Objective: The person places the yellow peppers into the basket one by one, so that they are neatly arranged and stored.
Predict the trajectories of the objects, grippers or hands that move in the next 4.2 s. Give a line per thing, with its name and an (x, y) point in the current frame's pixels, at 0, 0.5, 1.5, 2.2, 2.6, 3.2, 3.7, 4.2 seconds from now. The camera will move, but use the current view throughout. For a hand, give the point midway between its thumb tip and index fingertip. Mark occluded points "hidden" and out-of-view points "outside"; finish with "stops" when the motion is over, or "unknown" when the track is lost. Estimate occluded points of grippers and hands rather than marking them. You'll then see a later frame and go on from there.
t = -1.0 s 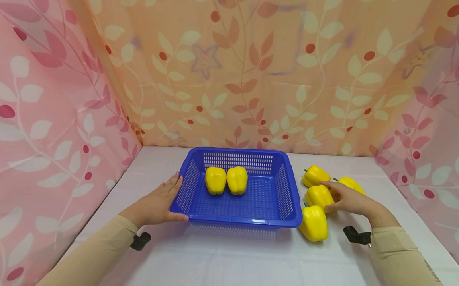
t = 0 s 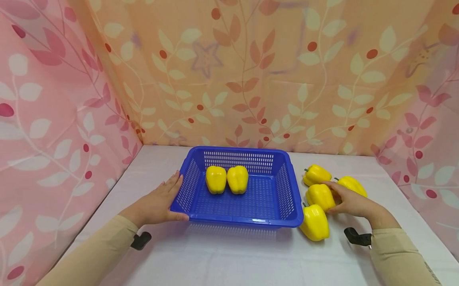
yellow bell pepper: (320, 197) (320, 196) (320, 184) (305, 162) (290, 159) (275, 163) (270, 164) (263, 165)
right hand: (324, 198) (324, 198) (326, 184) (309, 162) (294, 159) (277, 163) (271, 164) (266, 166)

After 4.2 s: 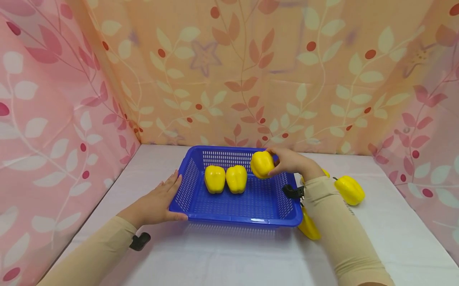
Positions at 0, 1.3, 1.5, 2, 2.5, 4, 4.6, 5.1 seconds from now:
yellow bell pepper: (263, 164) (255, 176) stops
right hand: (265, 165) (257, 176) (257, 178) (257, 180) (257, 177) (258, 169) (271, 169) (288, 177)

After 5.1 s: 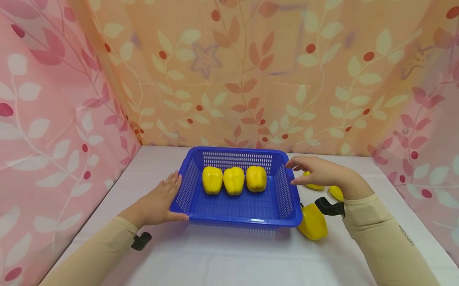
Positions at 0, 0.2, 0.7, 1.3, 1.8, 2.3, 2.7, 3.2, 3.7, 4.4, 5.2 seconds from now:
yellow bell pepper: (313, 222) (313, 222) (313, 222) (313, 222) (314, 227) (312, 226) (313, 226) (313, 219) (312, 216) (312, 216) (309, 211)
right hand: (288, 177) (295, 181) (305, 198) (304, 207) (304, 211) (303, 212) (304, 213) (305, 206) (306, 203) (310, 211) (310, 208)

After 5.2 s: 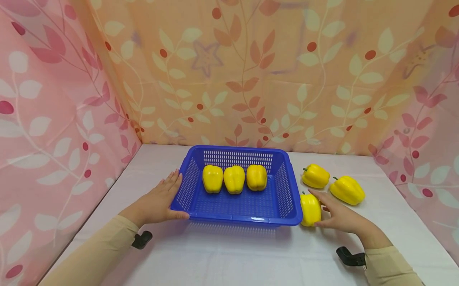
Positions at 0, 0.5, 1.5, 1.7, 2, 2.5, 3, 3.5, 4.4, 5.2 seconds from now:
yellow bell pepper: (310, 210) (310, 209) (314, 205) (314, 202) (316, 196) (319, 186) (311, 180) (297, 173) (275, 171) (246, 172)
right hand: (310, 207) (309, 206) (317, 204) (320, 201) (323, 196) (325, 187) (316, 179) (303, 173) (280, 170) (250, 172)

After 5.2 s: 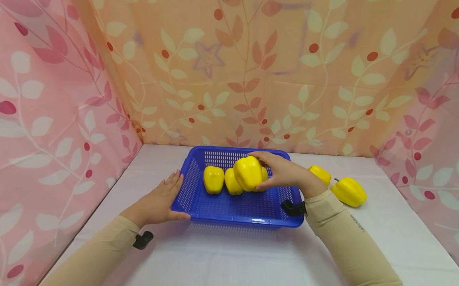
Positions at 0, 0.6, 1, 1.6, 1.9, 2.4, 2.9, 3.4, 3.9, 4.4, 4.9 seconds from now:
yellow bell pepper: (247, 173) (233, 181) (225, 186) (217, 195) (217, 196) (218, 196) (218, 198) stops
right hand: (251, 172) (234, 180) (225, 185) (217, 192) (217, 194) (218, 194) (217, 197) stops

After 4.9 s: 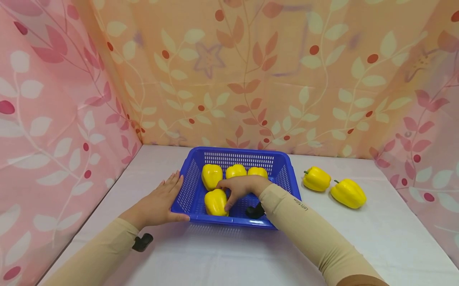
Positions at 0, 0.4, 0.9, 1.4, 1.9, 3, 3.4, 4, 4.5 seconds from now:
right hand: (218, 201) (217, 200) (217, 199) (226, 188) (246, 179) (302, 167) (313, 170) (335, 171) (347, 174)

